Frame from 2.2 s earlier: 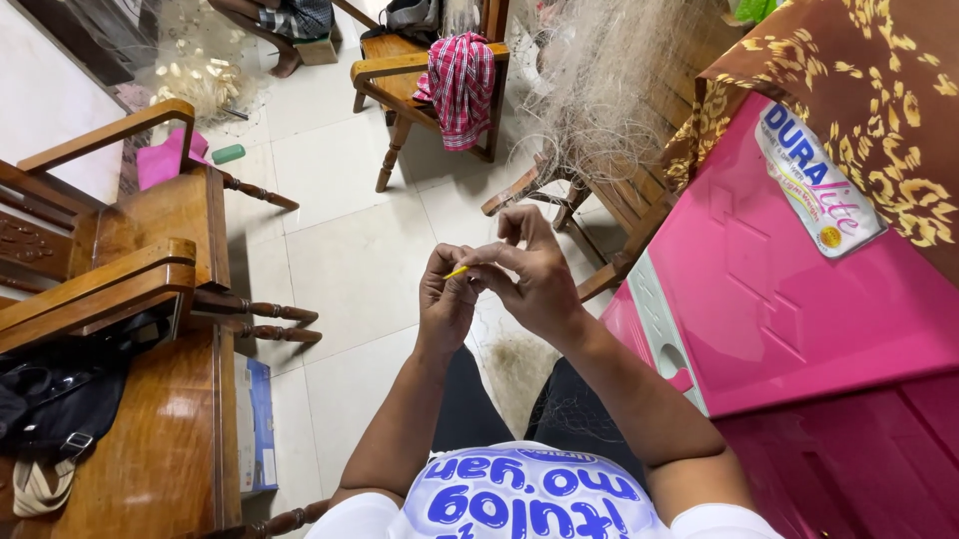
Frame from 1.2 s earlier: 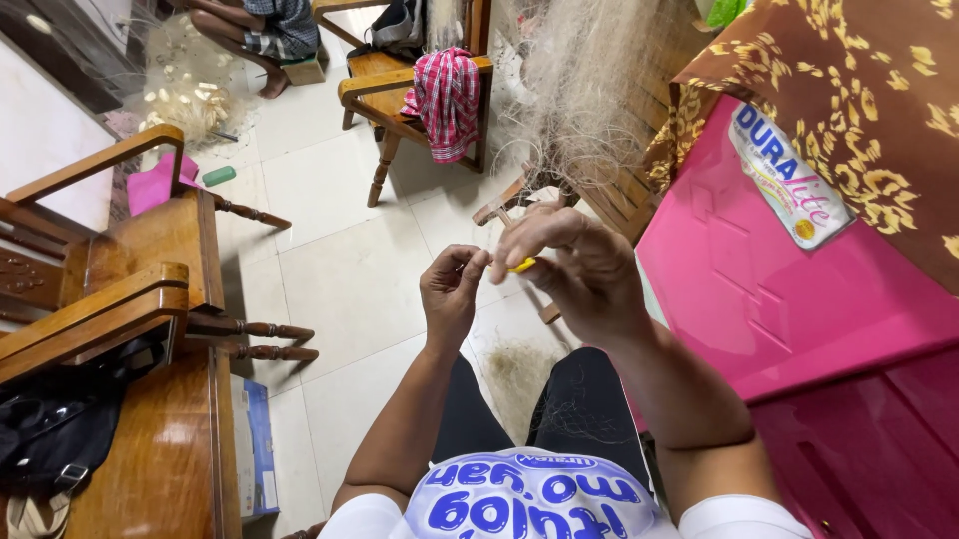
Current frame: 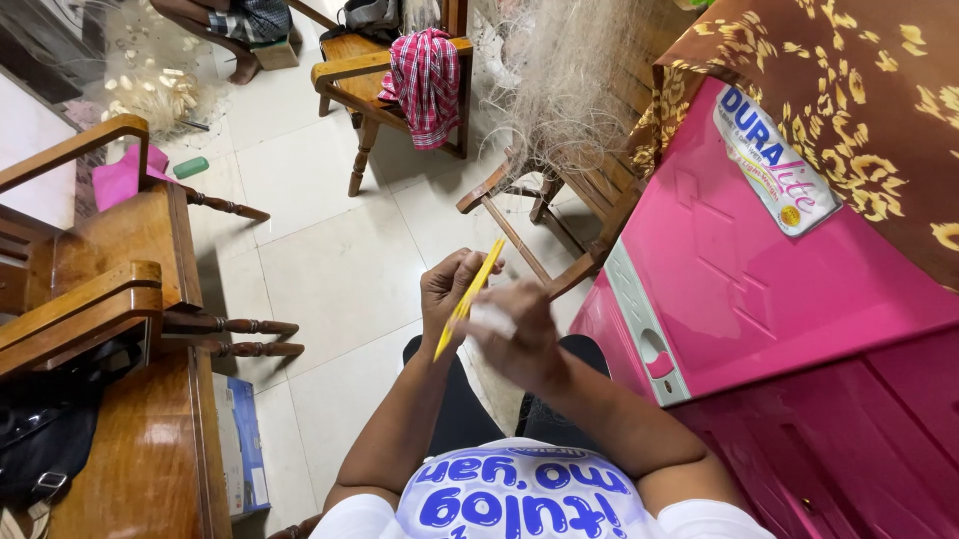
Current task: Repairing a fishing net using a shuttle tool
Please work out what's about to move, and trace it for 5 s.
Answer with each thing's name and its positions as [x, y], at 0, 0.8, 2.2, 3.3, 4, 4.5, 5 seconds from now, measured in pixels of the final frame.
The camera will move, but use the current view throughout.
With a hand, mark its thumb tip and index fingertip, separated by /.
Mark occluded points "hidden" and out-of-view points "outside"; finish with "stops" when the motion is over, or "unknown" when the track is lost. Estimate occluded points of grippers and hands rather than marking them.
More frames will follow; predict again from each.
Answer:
yellow netting shuttle: [469, 298] [554, 331] [593, 259] [570, 262] [531, 270] [407, 299] [367, 283]
left hand: [478, 251]/[494, 281] [526, 266]/[532, 269] [577, 312]/[590, 289] [500, 258]/[504, 258] [493, 260]/[495, 258] [476, 262]/[478, 254] [471, 264]/[461, 253]
right hand: [456, 319]/[459, 322] [502, 344]/[512, 359] [558, 264]/[568, 276] [549, 257]/[541, 249] [510, 269]/[503, 259] [373, 314]/[379, 321] [332, 298]/[337, 306]

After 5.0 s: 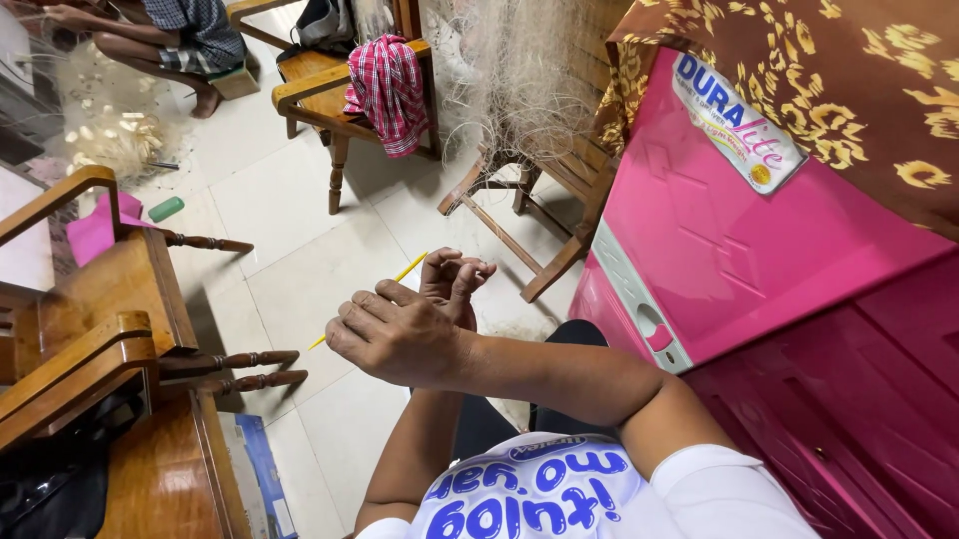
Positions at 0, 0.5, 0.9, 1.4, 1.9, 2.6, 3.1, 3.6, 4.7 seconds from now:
yellow netting shuttle: [369, 299] [375, 331] [405, 349] [427, 350] [446, 351] [572, 261] [551, 262] [513, 228] [517, 212]
left hand: [468, 265]/[457, 255] [468, 260]/[469, 253] [470, 252]/[466, 242] [478, 264]/[467, 246] [500, 274]/[497, 239] [475, 288]/[462, 247] [470, 238]/[482, 240] [485, 247]/[485, 250] [464, 243]/[483, 245]
right hand: [336, 320]/[342, 327] [342, 367]/[348, 369] [376, 385]/[379, 390] [401, 386]/[400, 396] [431, 381]/[423, 394] [561, 271]/[540, 277] [533, 273]/[519, 275] [494, 239]/[480, 252] [491, 225]/[484, 223]

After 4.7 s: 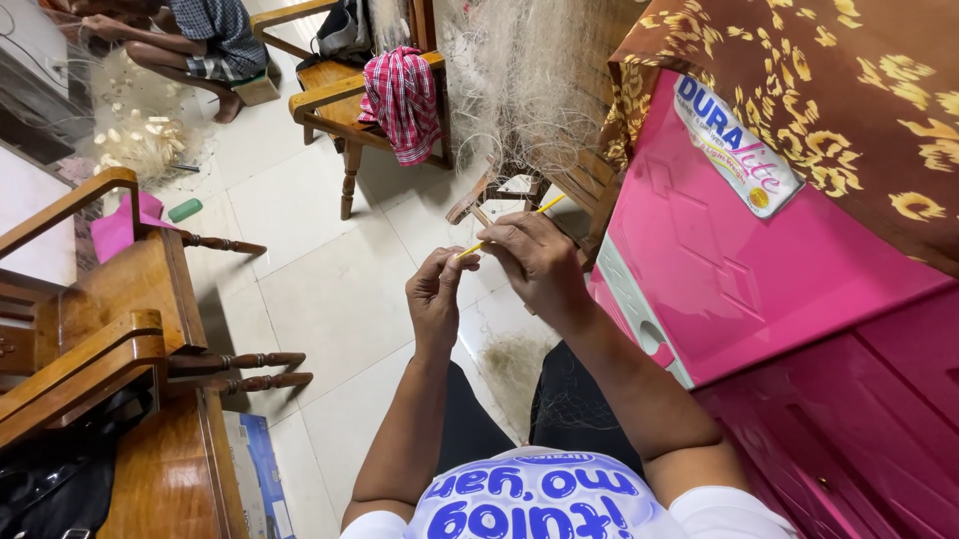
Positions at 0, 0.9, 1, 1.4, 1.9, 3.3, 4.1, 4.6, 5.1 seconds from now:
yellow netting shuttle: [509, 228] [432, 372] [441, 363] [478, 351] [506, 297] [534, 261] [583, 280] [502, 301] [517, 306]
left hand: [458, 256]/[478, 259] [467, 256]/[470, 258] [463, 256]/[468, 257] [466, 272]/[465, 276] [434, 264]/[437, 271] [460, 276]/[458, 280] [443, 271]/[434, 247] [453, 284]/[427, 246] [458, 278]/[450, 269]
right hand: [483, 240]/[476, 237] [409, 412]/[404, 410] [415, 407]/[409, 398] [445, 363]/[435, 360] [507, 310]/[495, 290] [541, 270]/[534, 259] [540, 269]/[532, 273] [469, 291]/[476, 299] [479, 307]/[485, 310]

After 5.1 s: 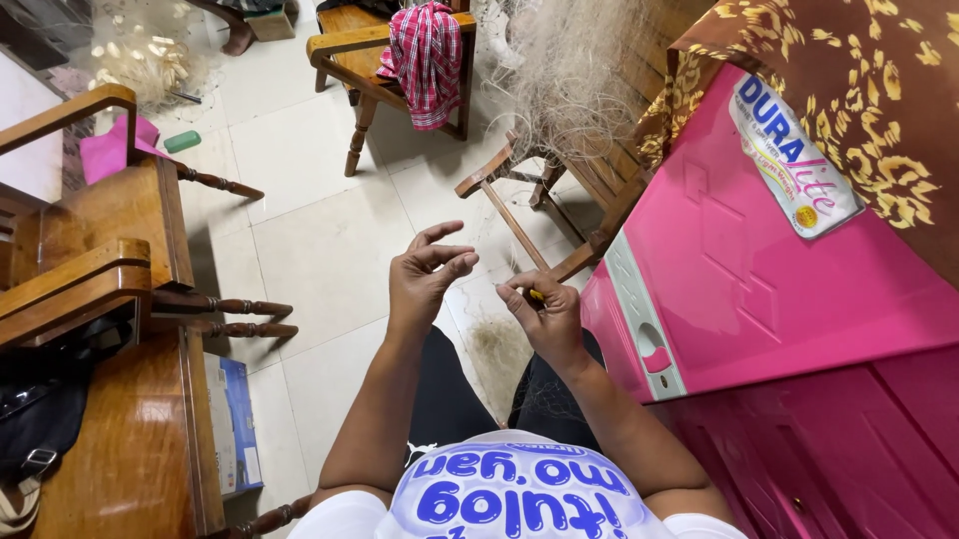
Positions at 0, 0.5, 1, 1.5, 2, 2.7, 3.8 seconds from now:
yellow netting shuttle: [533, 295] [552, 282] [559, 277] [563, 279] [560, 275] [502, 246] [401, 253]
left hand: [478, 258]/[470, 247] [449, 261]/[444, 263] [413, 242]/[418, 252] [453, 273]/[438, 231] [430, 253]/[431, 258] [398, 252]/[402, 254] [400, 260]/[406, 263]
right hand: [495, 290]/[501, 294] [516, 279]/[512, 276] [515, 271]/[503, 260] [517, 268]/[515, 268] [513, 261]/[510, 262] [496, 244]/[478, 230] [413, 287]/[391, 293]

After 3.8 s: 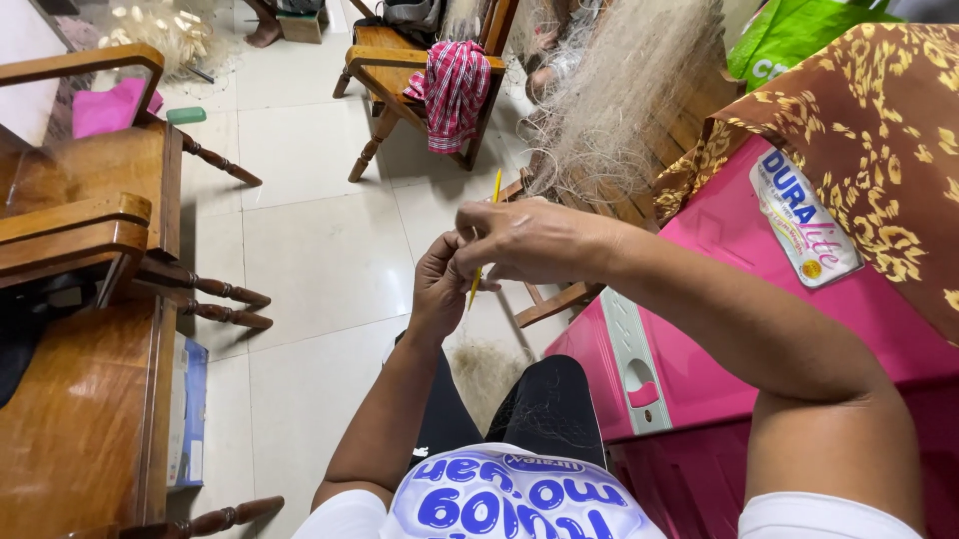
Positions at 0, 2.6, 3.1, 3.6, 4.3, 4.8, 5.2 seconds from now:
yellow netting shuttle: [484, 240] [595, 17] [526, 244] [522, 241] [543, 374] [538, 408] [602, 387]
left hand: [467, 250]/[469, 255] [493, 243]/[493, 240] [488, 239]/[490, 239] [493, 246]/[496, 246] [493, 244]/[494, 243] [498, 254]/[501, 257] [515, 267]/[514, 258]
right hand: [489, 272]/[467, 274] [580, 81]/[566, 53] [535, 244]/[524, 242] [528, 236]/[522, 234] [538, 382]/[533, 376] [515, 387]/[509, 357] [561, 356]/[550, 338]

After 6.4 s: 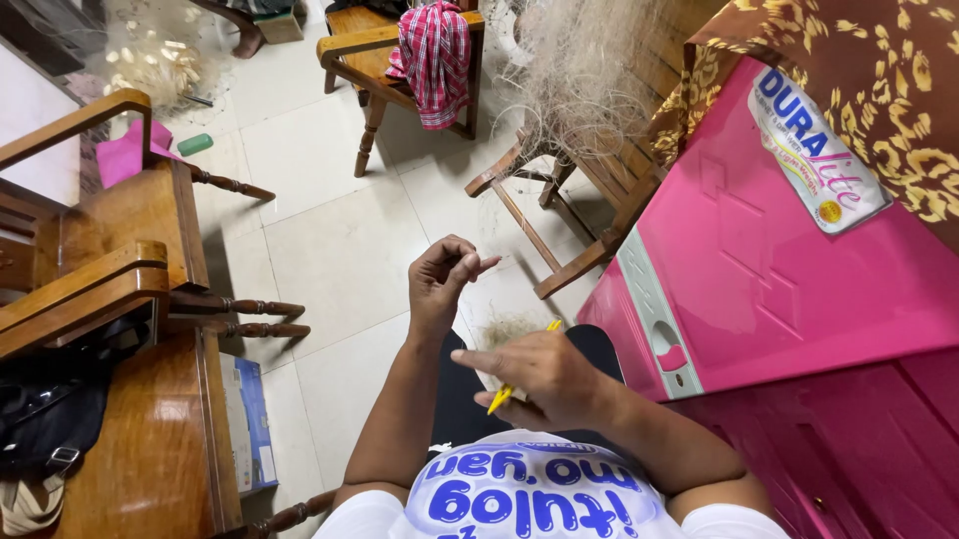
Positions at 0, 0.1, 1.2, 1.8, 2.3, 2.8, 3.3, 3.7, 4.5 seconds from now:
yellow netting shuttle: [523, 368] [523, 357] [458, 266] [534, 154] [537, 261] [559, 240] [500, 251] [541, 310] [577, 384]
left hand: [475, 255]/[476, 260] [464, 251]/[467, 256] [463, 260]/[469, 260] [475, 248]/[471, 232] [480, 232]/[495, 241] [462, 234]/[494, 248] [476, 237]/[505, 259] [459, 243]/[498, 251] [543, 270]/[546, 264]
right hand: [479, 394]/[448, 355] [500, 377]/[459, 337] [465, 261]/[461, 255] [538, 151]/[560, 141] [561, 249]/[542, 237] [521, 239]/[518, 237] [488, 275]/[500, 260] [535, 328]/[530, 308] [529, 396]/[521, 371]

